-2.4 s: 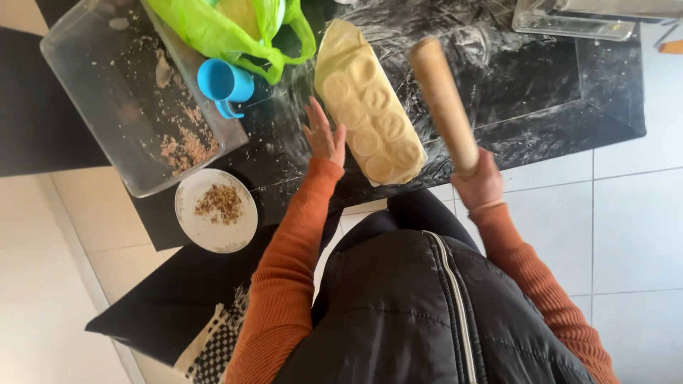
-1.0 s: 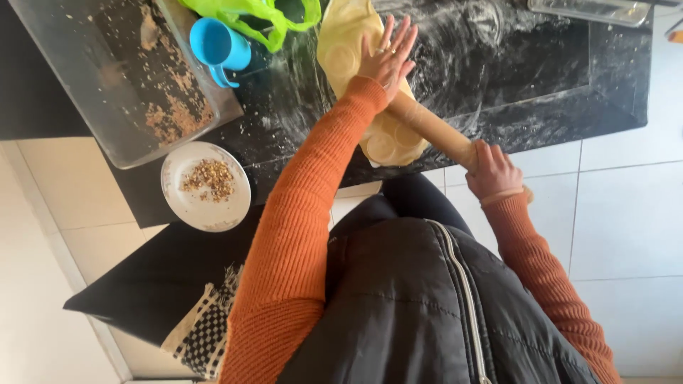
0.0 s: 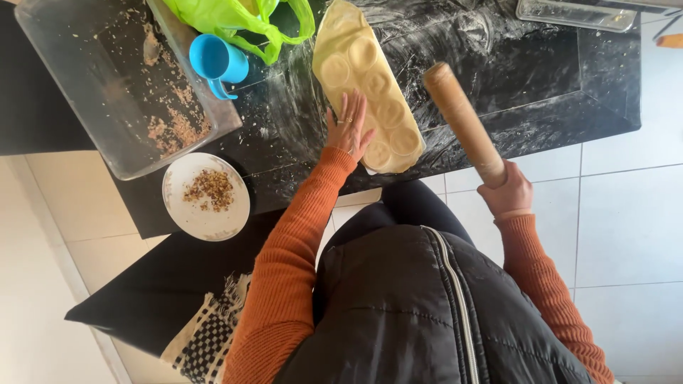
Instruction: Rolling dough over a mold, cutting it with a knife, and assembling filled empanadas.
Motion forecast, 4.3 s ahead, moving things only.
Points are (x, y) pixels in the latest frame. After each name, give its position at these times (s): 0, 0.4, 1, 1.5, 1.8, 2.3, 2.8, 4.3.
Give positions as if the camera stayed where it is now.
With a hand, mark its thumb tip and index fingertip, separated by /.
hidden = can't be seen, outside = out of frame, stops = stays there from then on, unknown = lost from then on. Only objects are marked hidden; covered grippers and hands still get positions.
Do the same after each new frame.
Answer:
wooden rolling pin: (467, 126) (429, 128) (434, 136) (438, 148) (487, 102) (478, 70) (474, 96) (474, 96)
sheet of dough: (369, 91) (354, 66) (354, 66) (367, 79) (373, 88) (373, 88) (373, 88) (367, 103)
left hand: (374, 129)/(360, 93) (393, 70)/(393, 29) (427, 74)/(443, 42) (380, 116)/(364, 73) (365, 151)/(341, 118) (375, 169)/(347, 132) (376, 174)/(351, 132) (423, 158)/(429, 116)
right hand: (481, 186)/(498, 163) (456, 193)/(471, 169) (462, 191)/(474, 162) (466, 190)/(477, 161) (495, 167)/(518, 144) (486, 128)/(513, 101) (446, 149)/(453, 137) (439, 135)/(440, 136)

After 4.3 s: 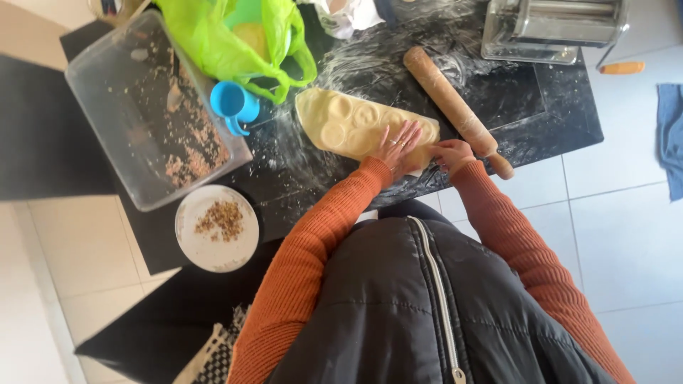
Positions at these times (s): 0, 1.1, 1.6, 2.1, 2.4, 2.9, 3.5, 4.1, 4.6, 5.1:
left hand: (418, 166)/(418, 127) (424, 172)/(426, 131) (423, 171)/(424, 131) (431, 161)/(425, 133) (427, 160)/(423, 143) (409, 147)/(413, 146) (411, 146)/(409, 147) (395, 139)/(396, 142) (395, 137)/(393, 139) (389, 146)/(389, 149)
right hand: (430, 148)/(431, 149) (431, 155)/(437, 156) (443, 149)/(440, 149) (434, 150)/(430, 150) (431, 152)/(428, 152) (423, 163)/(426, 155) (429, 157)/(434, 149) (438, 150)/(441, 147) (437, 150)/(439, 147) (411, 149)/(419, 121)

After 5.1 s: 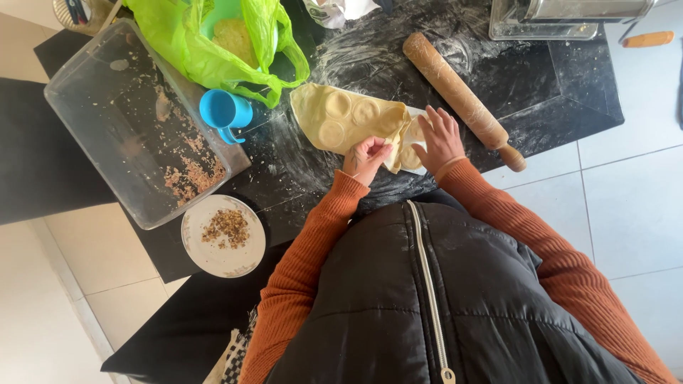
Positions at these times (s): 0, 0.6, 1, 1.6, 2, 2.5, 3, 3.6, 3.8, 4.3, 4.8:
sheet of dough: (350, 121) (349, 120) (349, 119) (349, 121) (347, 121) (344, 120) (343, 121) (342, 124) (342, 124) (335, 121) (330, 121)
left hand: (390, 146)/(390, 148) (379, 155)/(377, 158) (376, 157)/(375, 158) (386, 160)/(383, 161) (380, 164)/(380, 162) (383, 167)/(382, 167) (389, 161)/(386, 161) (388, 157)/(388, 156) (387, 155)/(386, 154) (371, 151)/(372, 150) (337, 145)/(338, 144)
right hand: (414, 145)/(420, 116) (420, 123)/(411, 119) (427, 124)/(412, 122) (420, 120)/(410, 113) (423, 120)/(410, 107) (408, 149)/(401, 150) (404, 143)/(403, 144) (422, 134)/(417, 126) stops

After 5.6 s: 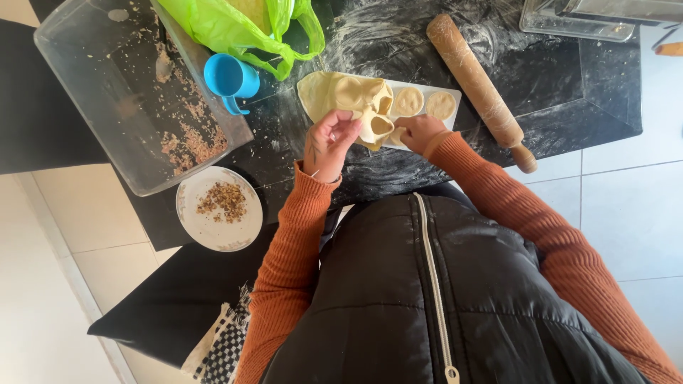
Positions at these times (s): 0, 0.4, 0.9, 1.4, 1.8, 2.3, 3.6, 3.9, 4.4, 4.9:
sheet of dough: (346, 101) (342, 105) (340, 107) (343, 102) (346, 100) (342, 110) (311, 110) (307, 108) (339, 111) (355, 125)
kitchen knife with dark handle: hidden hidden hidden hidden hidden hidden hidden outside (470, 7) (431, 164)
left hand: (360, 125)/(360, 123) (360, 128)/(361, 127) (352, 133)/(351, 132) (365, 103)/(363, 106) (365, 103)/(365, 101) (328, 166)/(327, 162) (320, 153)/(319, 146) (326, 153)/(323, 147) (315, 105)/(307, 93) (358, 94)/(349, 70)
right hand: (404, 132)/(394, 128) (398, 130)/(390, 122) (398, 127)/(397, 126) (410, 139)/(407, 133) (398, 148)/(397, 130) (403, 144)/(401, 131) outside outside (462, 60)/(470, 59) (435, 203)/(445, 191)

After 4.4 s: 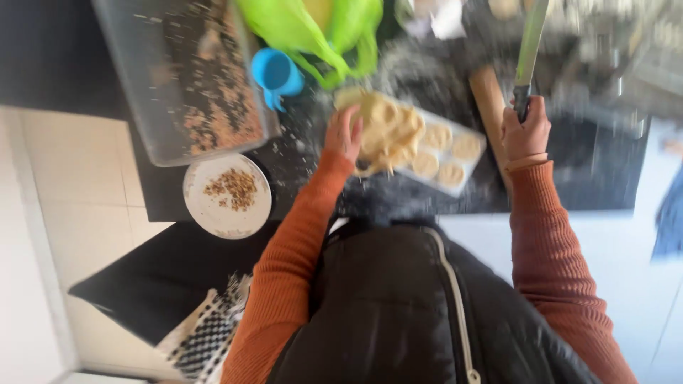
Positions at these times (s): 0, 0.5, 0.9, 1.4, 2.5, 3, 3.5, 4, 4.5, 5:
sheet of dough: (382, 130) (388, 145) (389, 147) (372, 144) (371, 148) (372, 145) (373, 142) (380, 142) stops
white plastic mold with round cavities: (425, 147) (426, 152) (429, 153) (424, 153) (436, 156) stops
kitchen knife with dark handle: (526, 66) (453, 199) (443, 200) (434, 201) (436, 199) (436, 195) (433, 193) (430, 190) (429, 189) (440, 206)
left hand: (361, 120)/(357, 107) (399, 118)/(395, 94) (396, 126)/(386, 108) (414, 178)/(417, 157) (420, 176)/(417, 166) (422, 160)/(424, 156) (419, 155)/(420, 151) (422, 158)/(421, 156) stops
right hand: (508, 111)/(515, 112) (449, 237)/(461, 227) (442, 238)/(454, 218) (436, 240)/(448, 215) (440, 244)/(449, 216) (438, 247)/(447, 216) (435, 245)/(445, 212) (432, 242)/(440, 211) (432, 241)/(441, 210) (448, 258)/(458, 226)

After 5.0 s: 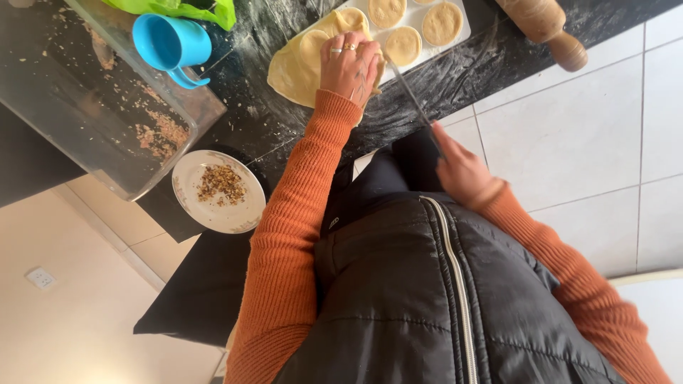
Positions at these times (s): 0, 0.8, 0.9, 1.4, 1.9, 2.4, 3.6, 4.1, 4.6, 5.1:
sheet of dough: (311, 60) (321, 79) (320, 82) (329, 86) (326, 90) (329, 95) (323, 92) (319, 89) stops
white plastic mold with round cavities: (391, 30) (391, 30) (391, 30) (391, 30) (391, 30) (391, 30) (391, 30) (391, 30) (389, 61) (394, 59)
kitchen knife with dark handle: (416, 105) outside outside outside (568, 19) stops
left hand: (376, 55)/(373, 50) (375, 48)/(374, 41) (376, 59)/(371, 55) (368, 66)/(364, 69) (364, 85)/(368, 74) (379, 116)/(380, 93) (368, 105)/(363, 104) (348, 100)/(342, 98) (353, 85)/(348, 86) (354, 89)/(349, 88)
right hand: (443, 162)/(438, 121) (591, 58)/(601, 27) (584, 55)/(596, 22) (568, 48)/(569, 39) (390, 94)/(397, 73) (383, 89)/(391, 84) (387, 80)/(389, 76) (389, 129)/(372, 104) (389, 108)/(381, 88) (384, 97)/(382, 78)

